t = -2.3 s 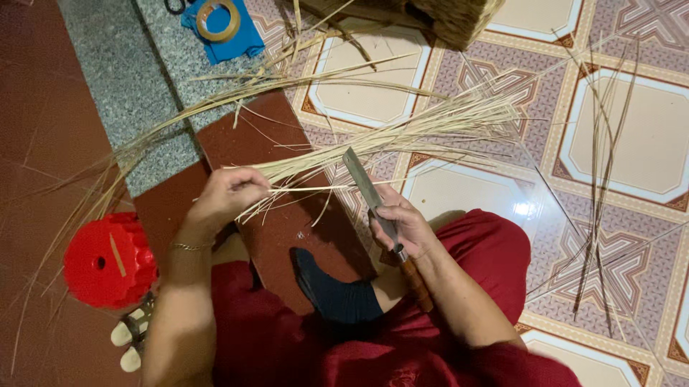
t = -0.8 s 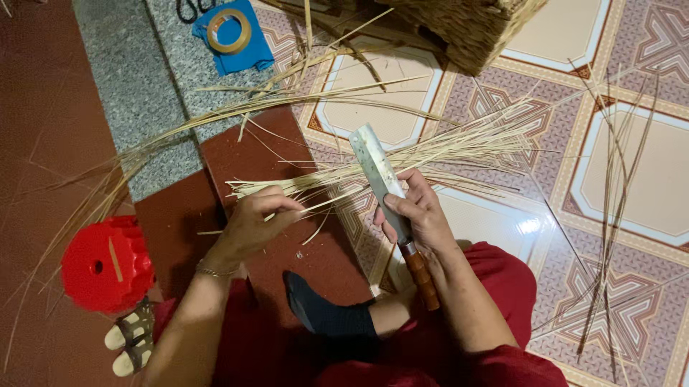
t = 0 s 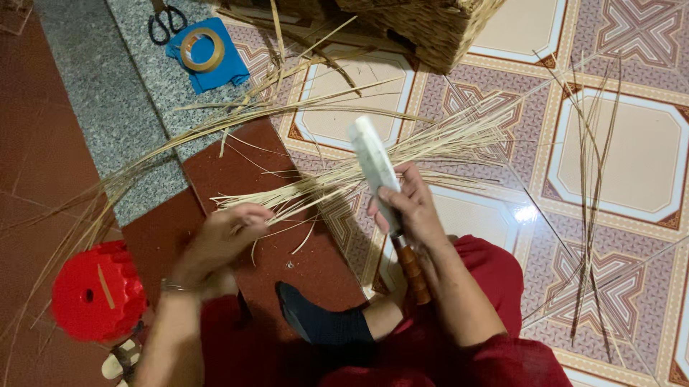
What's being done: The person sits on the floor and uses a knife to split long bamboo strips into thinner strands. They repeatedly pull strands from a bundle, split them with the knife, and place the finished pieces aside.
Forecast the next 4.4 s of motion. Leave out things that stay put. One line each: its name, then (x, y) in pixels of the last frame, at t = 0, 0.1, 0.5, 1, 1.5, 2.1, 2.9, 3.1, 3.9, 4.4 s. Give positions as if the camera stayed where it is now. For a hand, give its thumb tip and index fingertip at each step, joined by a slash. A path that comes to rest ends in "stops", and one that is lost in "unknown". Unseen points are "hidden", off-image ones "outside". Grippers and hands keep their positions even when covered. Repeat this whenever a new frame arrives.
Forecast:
knife with wooden handle: (390, 206) (372, 218) (376, 218) (400, 210) (419, 201) (471, 182) (369, 235) (359, 241) (364, 236) (368, 235)
long bamboo strip: (339, 192) (338, 197) (337, 200) (342, 195) (315, 197) (177, 197) (193, 206) (294, 199) (329, 205) (332, 214)
left hand: (266, 229)/(269, 220) (290, 231)/(295, 218) (294, 224)/(297, 222) (275, 229)/(280, 223) (245, 227)/(247, 222) (174, 205)/(174, 198) (231, 193)/(235, 192) (284, 200)/(286, 202) (316, 217)/(318, 208) (315, 226)/(317, 221)
right hand: (382, 188)/(388, 173) (362, 200)/(366, 188) (367, 200)/(369, 186) (393, 191)/(396, 178) (416, 178)/(423, 165) (475, 145)/(482, 140) (358, 225)/(342, 183) (348, 229)/(338, 190) (350, 218)/(347, 196) (358, 217)/(358, 205)

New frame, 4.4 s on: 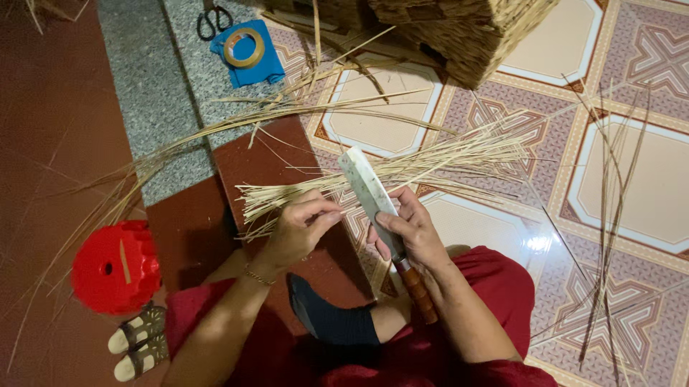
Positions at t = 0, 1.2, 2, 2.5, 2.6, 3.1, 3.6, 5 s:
knife with wooden handle: (388, 231) (442, 212) (495, 203) (386, 232) (385, 231) (388, 229) (399, 223) (421, 215)
long bamboo strip: (355, 207) (347, 198) (231, 201) (328, 191) (337, 193) (351, 205) (350, 207) (320, 216)
left hand: (338, 217)/(340, 213) (278, 220)/(281, 216) (217, 212)/(221, 203) (307, 196)/(314, 195) (322, 194)/(328, 192) (348, 209)/(350, 204) (338, 213)/(338, 208) (312, 223)/(317, 218)
right hand: (379, 212)/(381, 202) (443, 190)/(447, 177) (499, 174)/(508, 165) (380, 220)/(371, 193) (378, 218)/(371, 185) (378, 209)/(378, 201) (393, 205)/(395, 197) (418, 194)/(420, 188)

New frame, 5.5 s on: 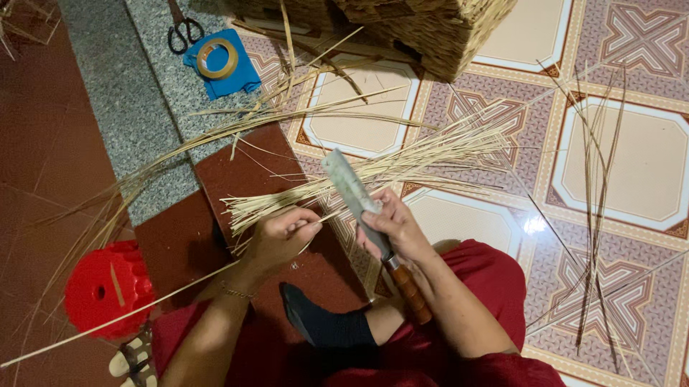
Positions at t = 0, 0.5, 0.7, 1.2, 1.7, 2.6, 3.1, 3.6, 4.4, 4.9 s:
knife with wooden handle: (377, 232) (379, 228) (380, 227) (397, 217) (421, 205) (405, 206) (375, 220) (364, 225) (361, 240) (378, 227)
long bamboo strip: (242, 261) (238, 265) (235, 265) (222, 265) (206, 268) (186, 220) (283, 197) (201, 148) (333, 227) (394, 182)
left hand: (318, 225)/(317, 222) (315, 227)/(314, 228) (314, 228)/(313, 228) (303, 230)/(301, 231) (284, 223)/(283, 223) (300, 201)/(302, 197) (291, 176)/(305, 190) (243, 168)/(242, 154) (327, 218)/(331, 216) (310, 225)/(310, 229)
right hand: (365, 212)/(367, 203) (371, 209)/(374, 199) (372, 210)/(375, 199) (390, 196)/(398, 185) (416, 178)/(420, 165) (400, 175)/(397, 154) (368, 195)/(364, 172) (349, 208)/(346, 169) (352, 222)/(347, 213) (371, 208)/(369, 202)

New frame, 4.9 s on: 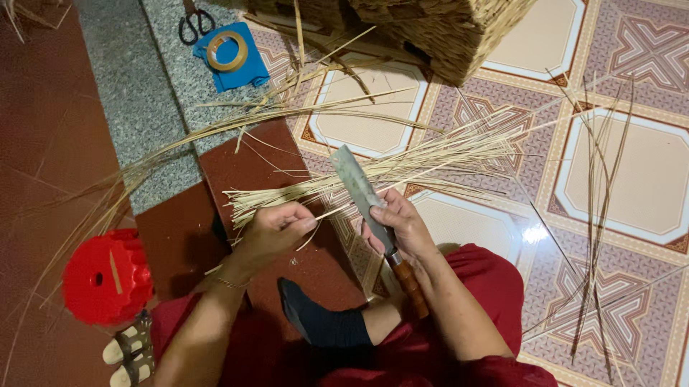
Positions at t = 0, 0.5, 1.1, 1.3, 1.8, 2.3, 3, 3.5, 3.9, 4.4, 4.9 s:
knife with wooden handle: (380, 228) (411, 212) (377, 231) (402, 217) (406, 215) (402, 218) (399, 220) (424, 195) (429, 189) (494, 181) (515, 178)
long bamboo strip: (398, 184) (368, 192) (335, 212) (323, 215) (291, 225) (289, 225) (380, 200) (657, 233) (650, 222) hidden hidden
left hand: (313, 223)/(312, 227) (279, 222)/(284, 222) (316, 223)/(319, 222) (300, 226)/(304, 225) (295, 227)/(300, 223) (299, 224)/(300, 224) (368, 193)/(381, 190) (663, 266)/(663, 268) (642, 274)/(683, 277) (346, 166)/(346, 161) (357, 163)/(351, 149)
right hand: (374, 208)/(372, 202) (409, 187)/(413, 186) (368, 208)/(370, 203) (398, 196)/(400, 191) (400, 190)/(404, 185) (398, 194)/(399, 189) (402, 180)/(399, 171) (430, 182)/(427, 170) (436, 171)/(432, 157) (508, 159)/(509, 146) (535, 158)/(535, 145)

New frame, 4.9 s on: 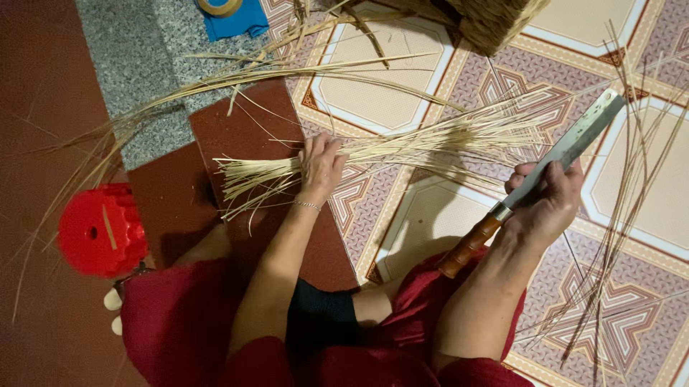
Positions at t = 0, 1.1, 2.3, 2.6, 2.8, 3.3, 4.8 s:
knife with wooden handle: (533, 183) (512, 177) (521, 211) (522, 210) (517, 211) (523, 189) (605, 247)
thin bamboo strand: hidden (364, 127) (325, 253) (333, 278) stops
left hand: (354, 147)/(348, 130) (311, 162)/(316, 154) (380, 239)/(397, 232) (345, 182)/(342, 181) (336, 164)/(326, 144) (349, 135)/(349, 134) (378, 245)/(379, 242)
right hand: (561, 163)/(564, 146) (532, 155)/(537, 133) (574, 160)/(566, 134) (577, 158)/(568, 131) (572, 156)/(565, 132) (559, 154)/(557, 122) (672, 219)/(677, 182)

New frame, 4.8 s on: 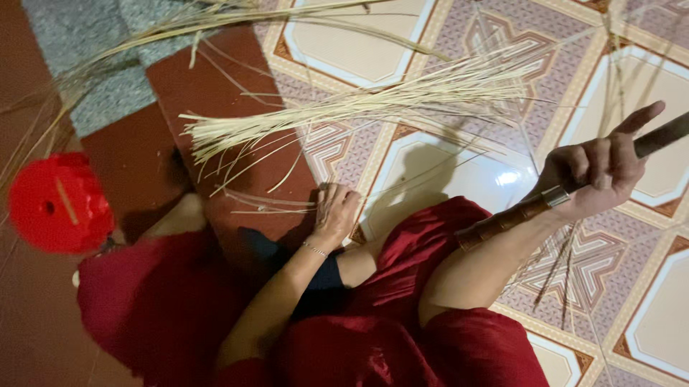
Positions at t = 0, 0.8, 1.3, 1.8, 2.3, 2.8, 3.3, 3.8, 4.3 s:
knife with wooden handle: (581, 181) (594, 180) (374, 158) (423, 141) (405, 140) (332, 156) (350, 152) (380, 144) (419, 138)
long bamboo strip: (361, 199) (360, 181) (333, 110) (325, 120) (337, 123) (344, 120) (357, 113) (337, 120) (360, 118)
left hand: (362, 195)/(363, 192) (354, 184)/(362, 177) (314, 117)/(316, 108) (264, 152)/(273, 150) (295, 147)/(297, 149) (286, 147)/(289, 148) (266, 153)/(268, 156) (234, 157)/(239, 160) (183, 155)/(189, 156)
right hand: (645, 148)/(653, 111) (640, 151)/(658, 113) (369, 133)/(365, 108) (429, 100)/(432, 77) (404, 108)/(395, 76) (328, 140)/(328, 133) (350, 129)/(350, 122) (382, 119)/(382, 111) (428, 111)/(433, 104)

